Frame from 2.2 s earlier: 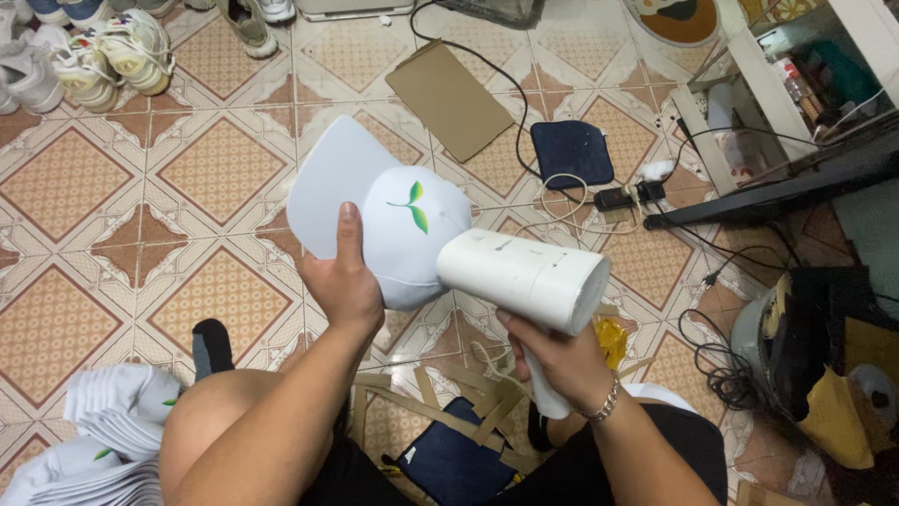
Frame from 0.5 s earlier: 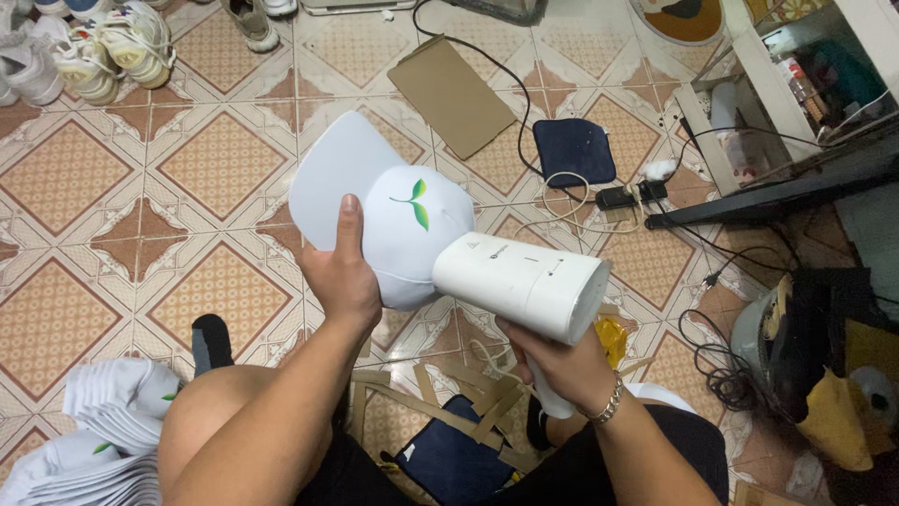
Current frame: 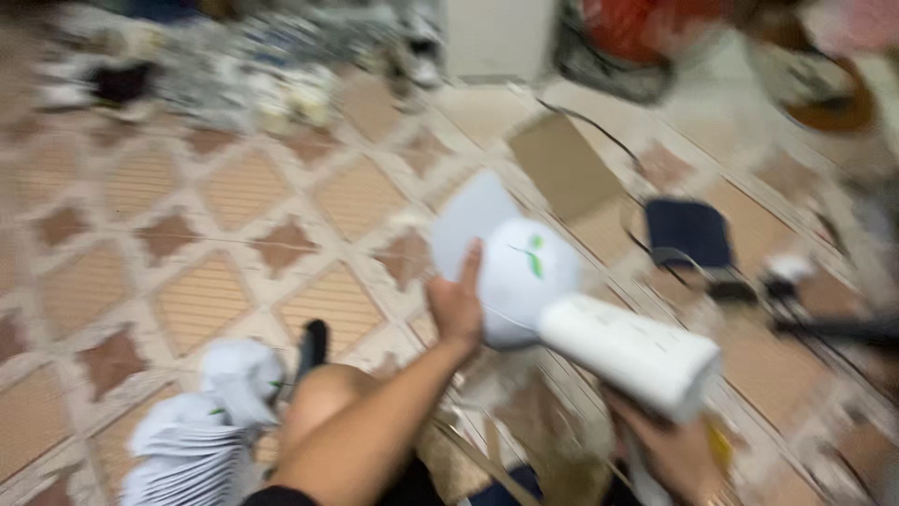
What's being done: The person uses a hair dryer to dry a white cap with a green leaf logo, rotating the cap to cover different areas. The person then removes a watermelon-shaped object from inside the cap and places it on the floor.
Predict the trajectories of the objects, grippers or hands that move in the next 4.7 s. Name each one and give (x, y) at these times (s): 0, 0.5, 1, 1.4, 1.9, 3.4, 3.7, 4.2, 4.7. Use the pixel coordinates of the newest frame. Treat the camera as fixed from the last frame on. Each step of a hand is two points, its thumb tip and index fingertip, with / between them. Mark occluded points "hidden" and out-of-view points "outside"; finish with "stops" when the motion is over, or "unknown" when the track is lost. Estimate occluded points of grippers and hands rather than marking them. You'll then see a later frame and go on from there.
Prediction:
white cap with green leaf logo: (510, 263) (524, 280) (553, 298) (497, 271) (500, 274) (497, 269) (497, 271) (536, 275) (586, 355)
white handheld dryer: (629, 357) (639, 327) (633, 339) (626, 352) (628, 373) (648, 360) (633, 367) (704, 343) (770, 341)
left hand: (478, 247)/(479, 246) (488, 253)/(500, 263) (517, 268)/(528, 279) (467, 256)/(471, 260) (468, 256)/(469, 247) (460, 262)/(466, 253) (461, 263)/(467, 254) (493, 301)/(503, 281) (518, 391)/(564, 368)
right hand: (613, 399)/(614, 379) (602, 360)/(609, 348) unknown

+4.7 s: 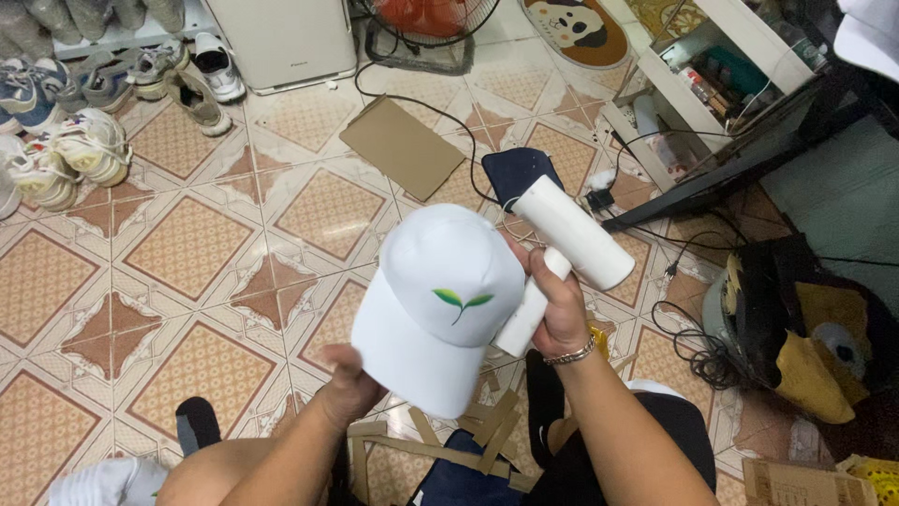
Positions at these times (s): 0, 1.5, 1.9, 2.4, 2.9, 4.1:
white cap with green leaf logo: (440, 302) (431, 291) (370, 270) (378, 254) (379, 267) (373, 271)
white handheld dryer: (570, 238) (535, 252) (523, 262) (449, 315) (477, 287) (472, 280)
watermelon plush ball: hidden (379, 252) (319, 263) (330, 252) (329, 257) (324, 259)
left hand: (384, 359)/(429, 322) (403, 293)/(420, 287) (351, 278)/(369, 267) (363, 283)/(386, 279) stops
right hand: (538, 254)/(524, 255) (502, 277)/(512, 259) (488, 294)/(488, 290) (438, 344)/(452, 312) (450, 326)/(465, 314) (440, 323)/(454, 323)

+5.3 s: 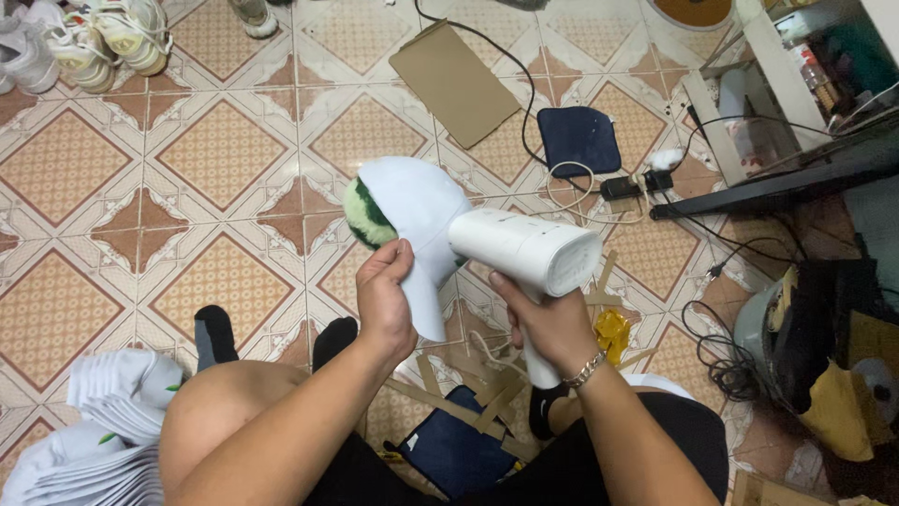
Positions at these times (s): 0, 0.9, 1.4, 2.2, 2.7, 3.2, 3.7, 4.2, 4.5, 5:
white cap with green leaf logo: (419, 229) (416, 222) (415, 216) (412, 216) (419, 228) (416, 223) (407, 213) (411, 222) (410, 213) (412, 221)
white handheld dryer: (527, 254) (514, 257) (498, 275) (497, 276) (526, 243) (514, 255) (489, 275) (514, 254) (490, 275) (502, 265)
right hand: (485, 292)/(497, 294) (485, 291)/(495, 290) (480, 300)/(490, 290) (475, 299)/(486, 278) (482, 285)/(492, 287) (481, 289)/(491, 286) (471, 299)/(478, 287) (472, 288)/(485, 279) (463, 305)/(475, 292) (470, 302)/(475, 298)

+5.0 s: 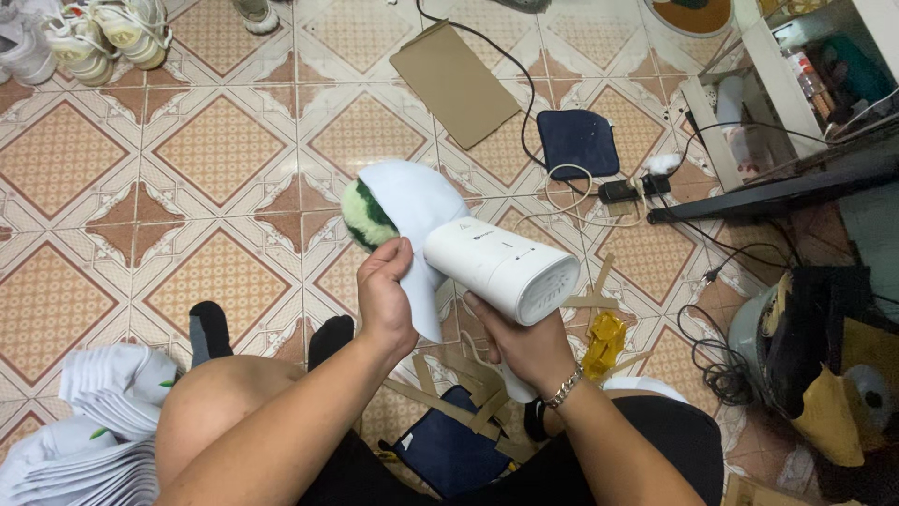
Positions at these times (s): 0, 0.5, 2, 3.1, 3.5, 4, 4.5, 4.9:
white cap with green leaf logo: (414, 225) (418, 226) (423, 230) (417, 229) (419, 232) (419, 228) (451, 252) (480, 255)
white handheld dryer: (503, 271) (507, 272) (535, 252) (514, 263) (530, 258) (524, 264) (621, 226) (647, 233)
watermelon plush ball: (365, 215) (369, 212) (372, 207) (366, 210) (368, 209) (367, 206) (389, 209) hidden
left hand: (404, 240)/(424, 237) (408, 241)/(426, 239) (410, 244)/(427, 243) (405, 243)/(421, 243) (406, 244)/(421, 246) (406, 245)/(419, 248) (397, 245)/(424, 235) (406, 240)/(444, 224)
right hand: (470, 307)/(475, 303) (474, 304)/(480, 300) (500, 283)/(507, 283) (478, 296)/(485, 290) (491, 295)/(498, 292) (483, 297)/(494, 291) (573, 245)/(580, 241) (612, 243)/(600, 234)

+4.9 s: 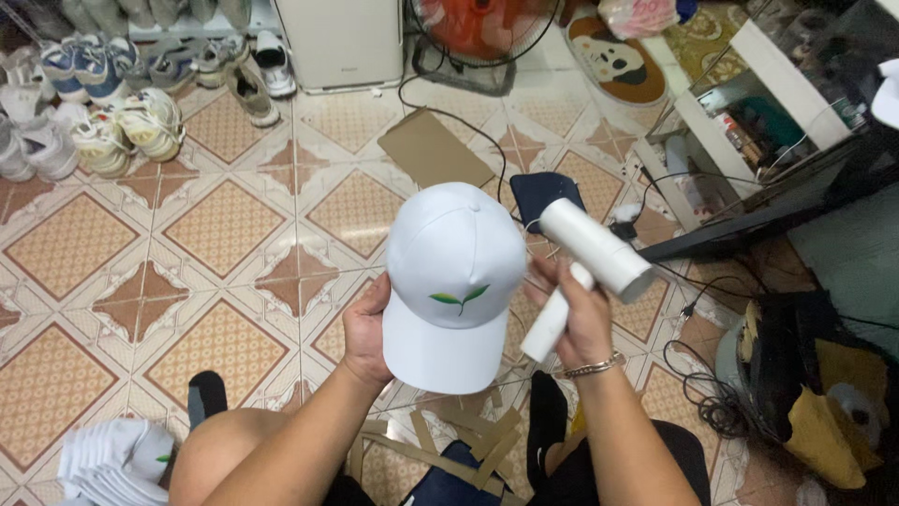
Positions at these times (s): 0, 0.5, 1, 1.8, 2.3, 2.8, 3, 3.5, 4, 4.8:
white cap with green leaf logo: (451, 285) (456, 289) (451, 285) (415, 274) (407, 269) stops
white handheld dryer: (591, 254) (547, 269) (539, 279) (507, 288) (496, 296) (515, 284) (506, 292) (510, 287) (517, 281) (516, 279)
left hand: (384, 276)/(418, 261) (399, 276)/(430, 273) (412, 273)/(429, 278) (378, 258)/(398, 248) (390, 263)/(400, 254) (393, 265)/(401, 255) (392, 264)/(400, 254) (397, 266)/(402, 256) (401, 268)/(403, 256) (404, 269)/(405, 258)
right hand: (563, 265)/(554, 260) (519, 271)/(503, 269) (504, 284)/(489, 277) (481, 321)/(489, 311) (472, 325)/(480, 312) (482, 314)/(487, 313) (480, 318)/(485, 317) (485, 311)/(486, 309) (488, 304)/(487, 308) (494, 296)/(492, 311)

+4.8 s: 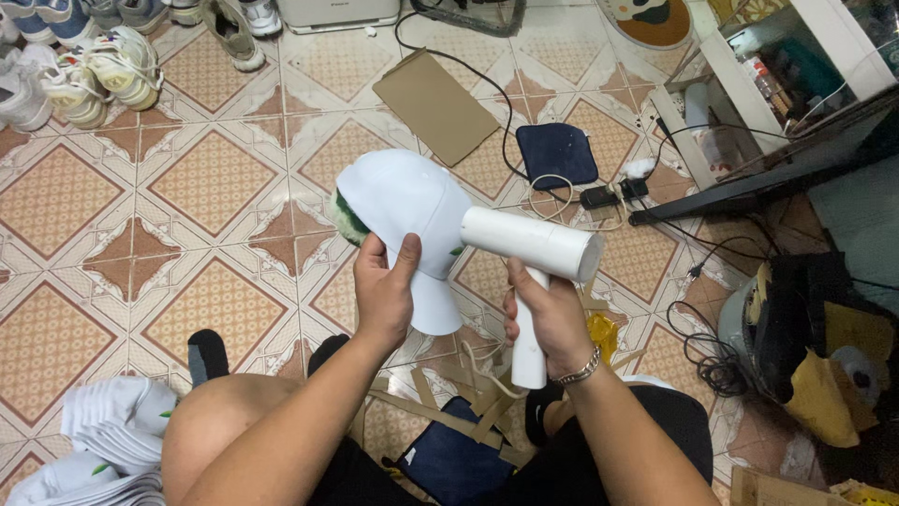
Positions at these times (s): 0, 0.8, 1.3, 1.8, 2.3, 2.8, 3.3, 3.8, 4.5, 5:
white cap with green leaf logo: (409, 232) (407, 233) (411, 235) (405, 235) (398, 237) (401, 236) (415, 233) (423, 239) stops
white handheld dryer: (532, 249) (528, 252) (534, 251) (520, 262) (508, 270) (512, 264) (537, 247) (542, 249) stops
watermelon plush ball: (347, 218) (346, 217) (351, 214) (344, 215) (340, 219) (340, 216) (356, 199) (368, 199) stops
right hand: (508, 267)/(505, 282) (504, 269)/(501, 285) (510, 270)/(505, 282) (501, 277)/(497, 290) (494, 281)/(492, 292) (493, 281)/(492, 289) (511, 271)/(512, 282) (521, 270)/(520, 273) (527, 268)/(527, 271) (528, 268)/(527, 268)

